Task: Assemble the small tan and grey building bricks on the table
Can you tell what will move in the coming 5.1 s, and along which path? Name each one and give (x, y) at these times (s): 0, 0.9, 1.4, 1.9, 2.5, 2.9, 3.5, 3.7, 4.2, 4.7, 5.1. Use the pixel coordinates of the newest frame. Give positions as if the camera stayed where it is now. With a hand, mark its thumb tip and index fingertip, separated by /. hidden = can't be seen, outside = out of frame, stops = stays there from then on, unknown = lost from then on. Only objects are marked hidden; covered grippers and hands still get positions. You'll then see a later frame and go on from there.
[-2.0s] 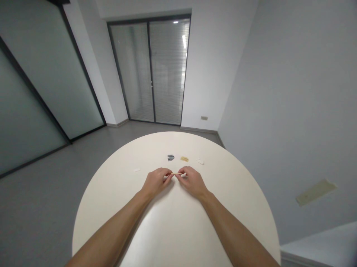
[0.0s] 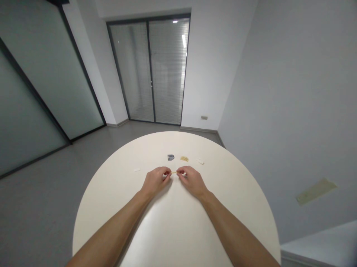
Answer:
small tan building brick: (174, 172) (175, 174) (174, 173) (174, 173) (174, 173) (174, 174) (178, 172) (180, 170) (183, 165) (182, 164) (184, 161)
right hand: (179, 174)/(177, 173) (180, 175)/(179, 175) (179, 175)/(178, 175) (178, 176)/(178, 175) (178, 175)/(177, 174) (178, 175)/(177, 174) (183, 173)/(181, 173) (185, 172)/(183, 173) (185, 172)/(181, 169) (184, 172)/(182, 165) (182, 171)/(182, 164)

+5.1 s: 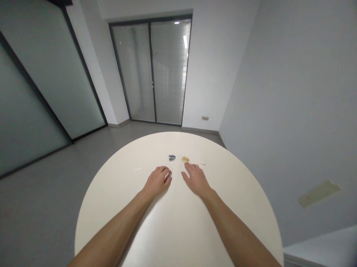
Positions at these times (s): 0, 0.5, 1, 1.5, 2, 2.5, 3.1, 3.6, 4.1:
small white building brick: (138, 170) (138, 170) (138, 170) (156, 173) (175, 177) stops
left hand: (170, 177)/(172, 174) (170, 177)/(172, 175) (157, 170)/(159, 167) (143, 169)/(145, 169) (172, 179)/(177, 180) (172, 177)/(174, 178) (170, 177)/(174, 176) stops
right hand: (184, 172)/(183, 165) (182, 172)/(184, 164) (184, 174)/(183, 167) (184, 174)/(183, 168) (181, 177)/(178, 173) (177, 178)/(175, 178) (178, 176)/(177, 177) stops

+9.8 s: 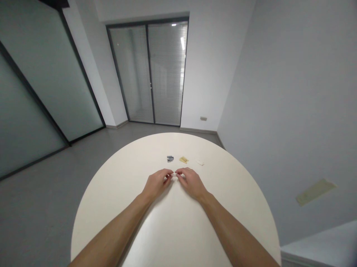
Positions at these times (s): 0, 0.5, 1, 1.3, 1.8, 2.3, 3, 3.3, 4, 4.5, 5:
small white building brick: (174, 174) (174, 176) (174, 176) (174, 176) (174, 177) (173, 176) (174, 175) (173, 175) (176, 172) (188, 168) (199, 164)
right hand: (178, 175)/(175, 174) (178, 177)/(176, 177) (177, 176)/(176, 176) (177, 177)/(176, 177) (177, 179)/(175, 177) (177, 178)/(175, 176) (176, 176)/(175, 176) (175, 177)/(174, 177) (180, 174)/(178, 174) (193, 169)/(190, 167) (203, 163)/(201, 162)

